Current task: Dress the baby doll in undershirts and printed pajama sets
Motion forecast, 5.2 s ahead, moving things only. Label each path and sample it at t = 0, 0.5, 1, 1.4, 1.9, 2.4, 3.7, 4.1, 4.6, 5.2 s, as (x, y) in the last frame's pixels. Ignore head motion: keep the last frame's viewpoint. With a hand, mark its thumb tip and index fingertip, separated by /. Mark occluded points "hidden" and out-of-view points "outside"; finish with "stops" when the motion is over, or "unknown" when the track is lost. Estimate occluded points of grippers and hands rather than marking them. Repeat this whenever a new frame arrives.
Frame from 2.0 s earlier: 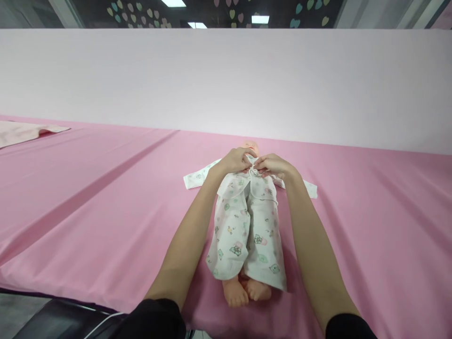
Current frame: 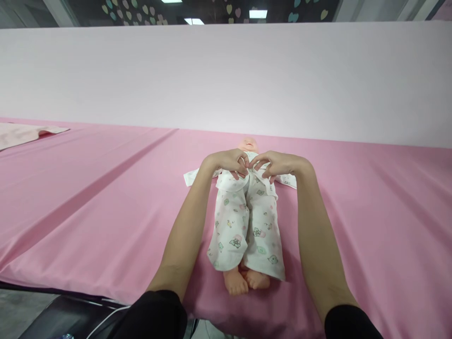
left hand: (249, 177)/(249, 170) (252, 173)/(250, 166) (254, 171)/(249, 165) (253, 172)/(246, 164) (248, 174)/(251, 160) (245, 178)/(247, 168) (236, 231)/(245, 224) (219, 278)/(225, 260) (220, 268)/(231, 260) (234, 318)/(244, 290)
right hand: (265, 181)/(253, 171) (260, 167)/(253, 162) (254, 168)/(254, 157) (253, 171)/(255, 161) (252, 176)/(255, 162) (250, 176)/(256, 166) (254, 238)/(246, 229) (243, 306)/(240, 283) (252, 256)/(242, 254) (271, 300)/(259, 281)

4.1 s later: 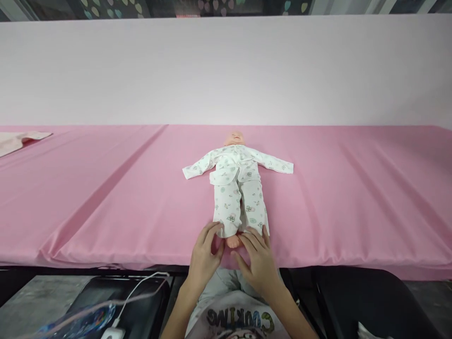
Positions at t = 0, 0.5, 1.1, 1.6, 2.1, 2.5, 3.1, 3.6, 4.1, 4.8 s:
left hand: (221, 237)/(224, 226) (220, 230)/(228, 224) (233, 255)/(238, 239) (204, 240)/(208, 235) (215, 196)/(216, 188) (232, 179)/(234, 183) (240, 149)/(240, 144) (232, 150)/(236, 145) (234, 150)/(234, 146) (232, 149)/(234, 149)
right hand: (237, 248)/(235, 236) (242, 221)/(235, 221) (256, 244)/(247, 234) (257, 245)/(255, 230) (268, 212)/(269, 203) (242, 181)/(236, 173) (247, 153)/(243, 151) (240, 147)/(235, 146) stops

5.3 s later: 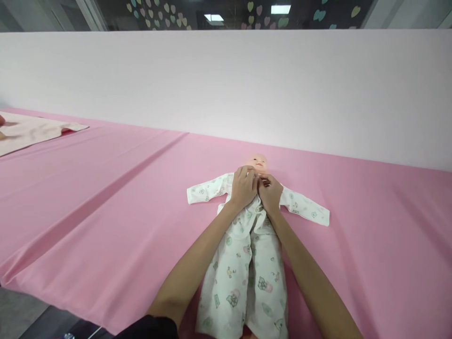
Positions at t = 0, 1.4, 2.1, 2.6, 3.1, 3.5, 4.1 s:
white printed pajama top: (256, 202) (256, 203) (257, 199) (256, 201) (257, 201) (257, 199) (256, 193)
left hand: (255, 177)/(257, 177) (258, 178)/(258, 182) (260, 191)/(260, 194) (259, 189)/(257, 195) (254, 185)/(260, 193) (253, 197)/(252, 199) (254, 210)/(249, 214)
right hand: (260, 177)/(257, 178) (264, 178)/(262, 178) (268, 176)/(269, 173) (261, 192)/(259, 195) (260, 190)/(260, 195) (253, 191)/(265, 199) (263, 214)/(262, 218)

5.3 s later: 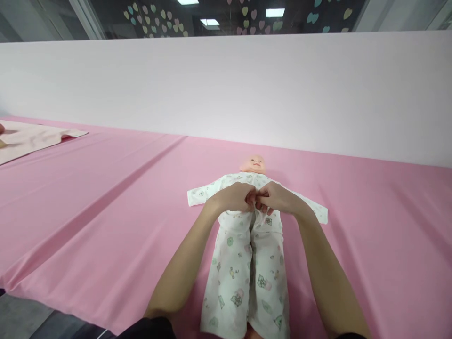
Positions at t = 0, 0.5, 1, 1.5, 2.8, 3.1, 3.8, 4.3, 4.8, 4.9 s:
white printed pajama pants: (248, 279) (248, 279) (248, 279) (248, 279) (252, 324) outside outside outside hidden hidden
baby doll: (251, 224) (251, 224) (251, 224) (251, 224) (251, 224) (251, 224) (257, 236) (257, 231) (257, 249) (259, 243)
left hand: (252, 210)/(253, 207) (249, 204)/(248, 203) (247, 201)/(248, 205) (201, 176)/(201, 167) (236, 220)/(227, 221) (240, 238)/(228, 229) (243, 260)/(236, 247) (243, 261)/(235, 263) outside/(249, 291) outside/(250, 295)

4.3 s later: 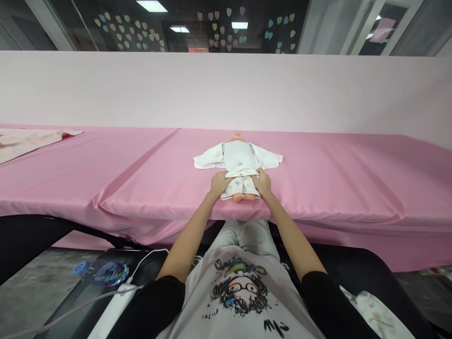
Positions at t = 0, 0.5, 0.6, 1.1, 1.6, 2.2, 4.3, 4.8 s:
white printed pajama pants: (241, 186) (241, 184) (242, 183) (243, 196) (244, 209) (244, 214) hidden (262, 324)
left hand: (234, 175)/(230, 179) (242, 197)/(237, 174) (242, 197)/(237, 175) (236, 203)/(235, 205) (232, 222)/(232, 215) (227, 224)/(230, 215) unknown
right hand: (253, 174)/(253, 172) (243, 200)/(254, 175) (243, 198)/(254, 177) (250, 198)/(252, 201) (255, 218)/(253, 222) (256, 234)/(251, 233) unknown

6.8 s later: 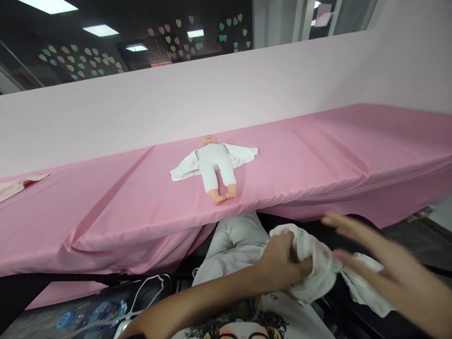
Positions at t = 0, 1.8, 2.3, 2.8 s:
white printed pajama pants: (311, 262) (355, 242) hidden hidden
right hand: (329, 251)/(324, 214) (277, 305)/(260, 297) (180, 201)/(167, 199) (195, 164)/(195, 159)

